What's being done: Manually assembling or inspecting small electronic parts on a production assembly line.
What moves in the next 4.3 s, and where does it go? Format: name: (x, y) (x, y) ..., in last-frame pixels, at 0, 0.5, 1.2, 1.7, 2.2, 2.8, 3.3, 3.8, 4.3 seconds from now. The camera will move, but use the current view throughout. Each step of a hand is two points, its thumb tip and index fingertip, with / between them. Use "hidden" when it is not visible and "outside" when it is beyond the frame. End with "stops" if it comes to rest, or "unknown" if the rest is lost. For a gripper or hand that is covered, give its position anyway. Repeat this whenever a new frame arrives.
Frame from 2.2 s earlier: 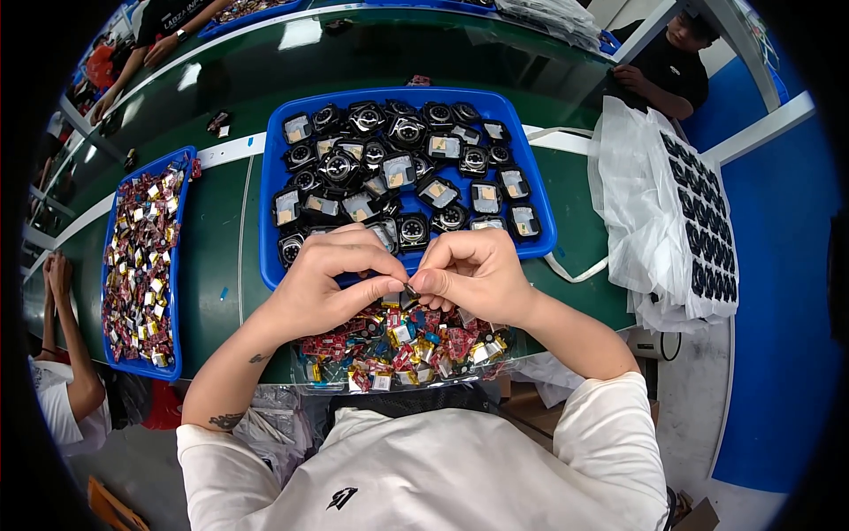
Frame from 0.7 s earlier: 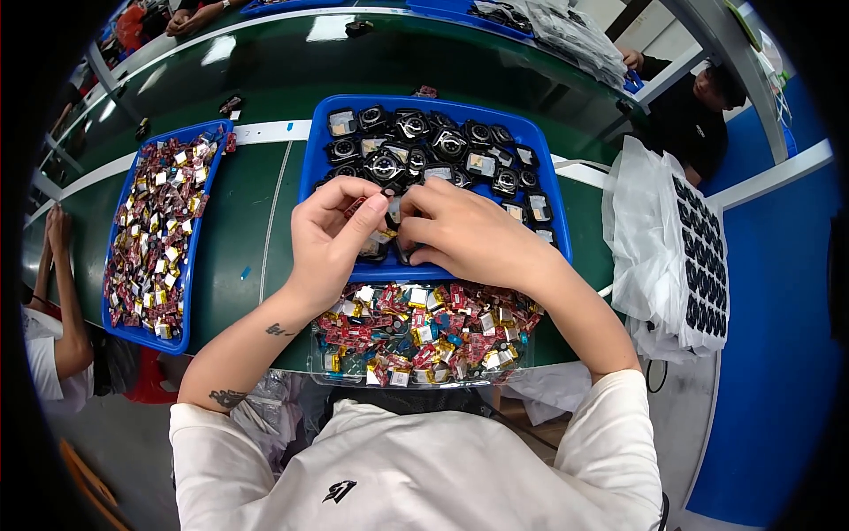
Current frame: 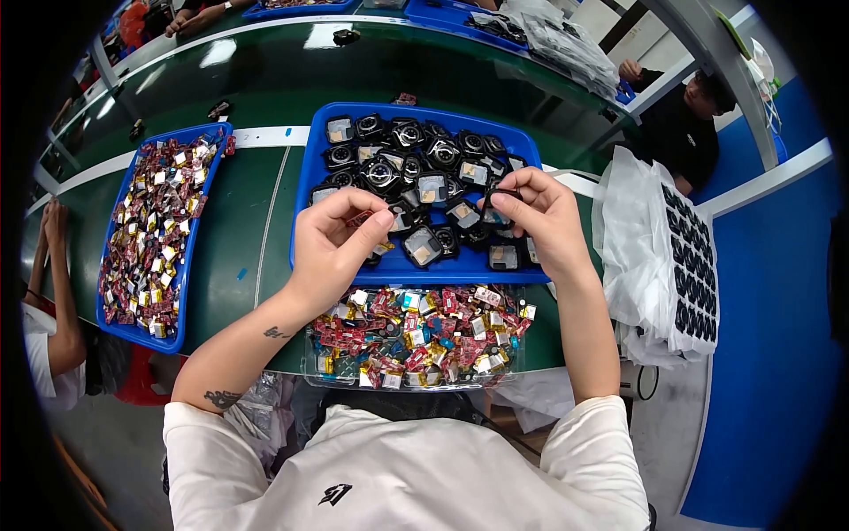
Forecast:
red circuit board with battery: (375, 226) (372, 243) (399, 269) (413, 259) (436, 255) (430, 254) (489, 142) (517, 126) (486, 118)
black smartwatch case: (501, 207) (459, 212) (421, 250) (432, 247) (454, 240) (441, 250) (504, 142) (529, 129) (492, 120)
left hand: (385, 217)/(387, 216) (402, 241)/(400, 238) (404, 250)/(404, 250) (406, 244)/(403, 229) (416, 259)/(409, 260) (414, 253)/(410, 256) (413, 245)/(401, 242) (419, 252)/(407, 258) (429, 289)/(446, 236)
right hand: (495, 202)/(501, 189) (471, 209)/(480, 194) (424, 258)/(417, 231) (437, 243)/(434, 227) (448, 241)/(458, 225) (437, 262)/(452, 248) (499, 133)/(496, 121) (529, 126)/(531, 127) (419, 161)/(420, 153)

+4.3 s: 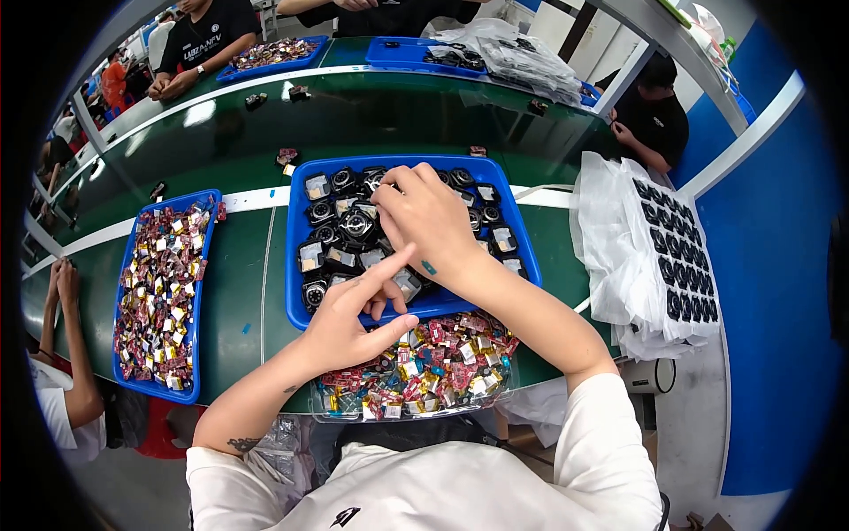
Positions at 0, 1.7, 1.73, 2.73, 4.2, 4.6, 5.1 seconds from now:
red circuit board with battery: hidden (424, 340) (423, 338) (397, 309) (365, 290) (359, 291) (366, 304)
black smartwatch case: (406, 284) (406, 284) (406, 284) (406, 284) (402, 285) (431, 289) (416, 303)
left hand: (412, 324)/(419, 273) (402, 325)/(404, 314) (401, 326)/(403, 315) (395, 317)/(395, 290) (377, 289)/(377, 286) (382, 292)/(380, 293) (392, 308)/(386, 308)
right hand: (387, 208)/(386, 200) (437, 349)/(430, 323) (441, 358)/(433, 333) (429, 304)/(423, 290) (421, 313)/(412, 294) (427, 304)/(422, 289) (413, 321)/(405, 265)

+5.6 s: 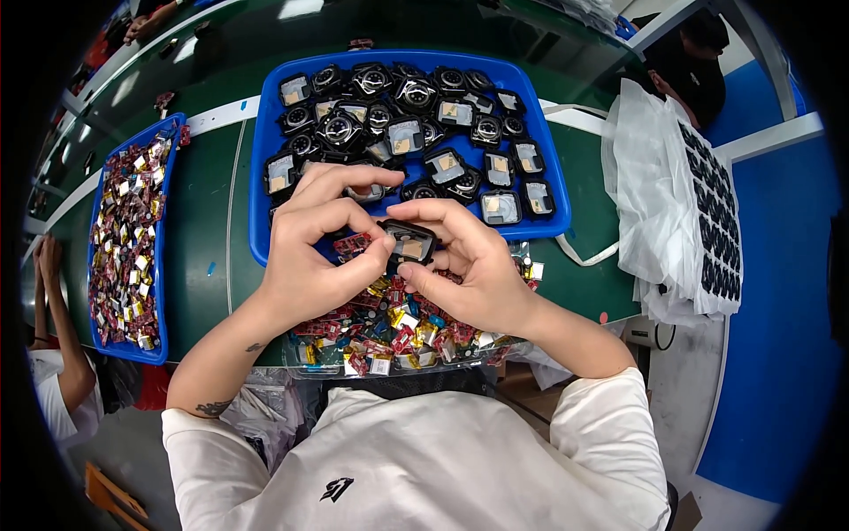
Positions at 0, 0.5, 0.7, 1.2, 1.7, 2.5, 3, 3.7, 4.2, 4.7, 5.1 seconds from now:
red circuit board with battery: (353, 246) (353, 246) (355, 245) (356, 244) (398, 234) (419, 244) (404, 240) (471, 50) (414, 32) stops
black smartwatch case: (409, 246) (403, 239) (405, 239) (406, 238) (418, 233) (440, 240) (431, 224) (486, 50) (432, 34) stops
left hand: (380, 241)/(374, 239) (383, 244)/(375, 241) (382, 244)/(374, 243) (384, 244)/(377, 242) (395, 247)/(391, 231) (408, 256)/(397, 248) (403, 239)/(395, 231) (395, 234)/(409, 220) (379, 211)/(391, 198) (378, 213)/(390, 204) (382, 218)/(393, 209)
right hand: (409, 264)/(394, 203) (414, 258)/(391, 213) (412, 255)/(389, 209) (413, 246)/(386, 210) (431, 226)/(410, 199) (432, 240)/(427, 220) (427, 233)/(426, 206) (479, 45)/(486, 47) (505, 72)/(483, 59) (463, 242)/(419, 233) (421, 294)/(424, 273)

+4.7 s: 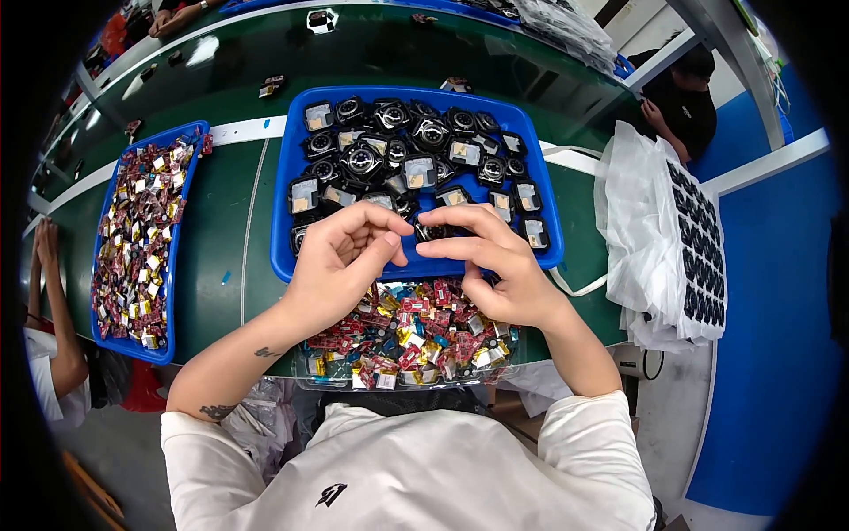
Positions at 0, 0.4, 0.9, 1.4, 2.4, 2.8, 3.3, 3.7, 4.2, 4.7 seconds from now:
red circuit board with battery: hidden (416, 307) (419, 294) (429, 269) (398, 278) (399, 282) (381, 255) (378, 255) (386, 258) (393, 272)
black smartwatch case: (454, 198) (454, 198) (454, 198) (454, 198) (454, 198) (454, 198) (454, 198) (454, 198) (466, 210) (481, 227)
left hand: (395, 238)/(406, 230) (399, 242)/(408, 235) (419, 292)/(416, 269) (413, 287)/(430, 271) (417, 282)/(414, 275) (420, 287)/(417, 281) (407, 261)/(405, 258) (406, 260)/(405, 256) (411, 266)/(411, 264) (417, 278)/(410, 273)
right hand: (467, 269)/(431, 258) (427, 314)/(430, 295) (439, 293)/(439, 283) (449, 281)/(458, 260) (448, 281)/(445, 274) (446, 284)/(444, 282) (457, 303)/(452, 295) (452, 299)/(453, 289) (464, 229)/(464, 206) (482, 233)/(469, 195)

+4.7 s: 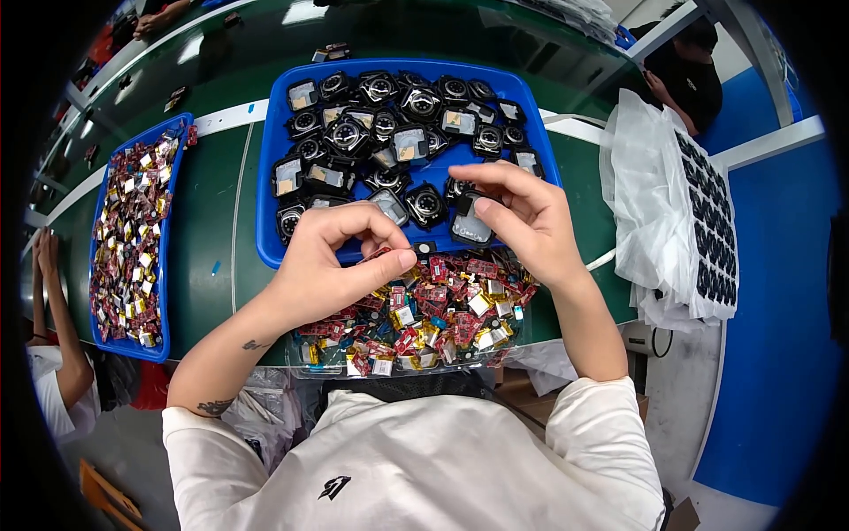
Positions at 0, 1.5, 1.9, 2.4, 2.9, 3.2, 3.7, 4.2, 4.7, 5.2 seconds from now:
red circuit board with battery: (383, 254) (391, 258) (393, 259) (394, 259) (395, 258) (405, 251) (424, 243) (421, 248) (436, 215) (420, 232)
black smartwatch case: (478, 202) (427, 243) (427, 244) (426, 248) (427, 250) (432, 245) (451, 235) (447, 239) (465, 213) (444, 232)
left hand: (409, 259)/(402, 254) (404, 249)/(399, 240) (407, 250)/(399, 240) (412, 258)/(407, 243) (407, 254)/(405, 242) (395, 255)/(378, 240) (411, 288)/(395, 271) (411, 261)/(400, 248) (399, 269)/(384, 259) (407, 247)/(402, 239)
right hand: (479, 207)/(463, 167) (431, 259)/(425, 222) (431, 258)/(425, 226) (437, 246)/(431, 231) (434, 254)/(425, 233) (450, 240)/(441, 220) (454, 229)/(450, 201) (451, 230)/(443, 205) (473, 214)/(471, 183) (452, 229)/(444, 206)

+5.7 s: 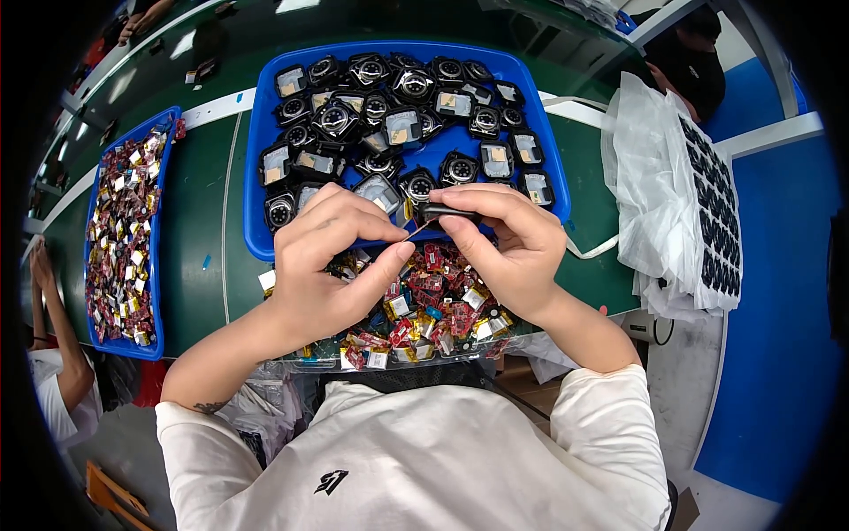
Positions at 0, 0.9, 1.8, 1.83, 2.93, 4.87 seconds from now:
red circuit board with battery: (418, 228) (412, 233) (411, 233) (411, 232) (359, 31) (307, 22)
black smartwatch case: (448, 214) (430, 225) (427, 228) (427, 228) (349, 21) (317, 20)
left hand: (403, 246)/(394, 236) (407, 245)/(388, 231) (407, 243)/(395, 235) (408, 245)/(396, 236) (354, 15)/(338, 26) (379, 230)/(393, 220)
right hand: (444, 220)/(446, 192) (436, 235)/(432, 210) (429, 237)/(425, 213) (430, 237)/(426, 214) (433, 269)/(429, 265) (431, 227)/(429, 209)

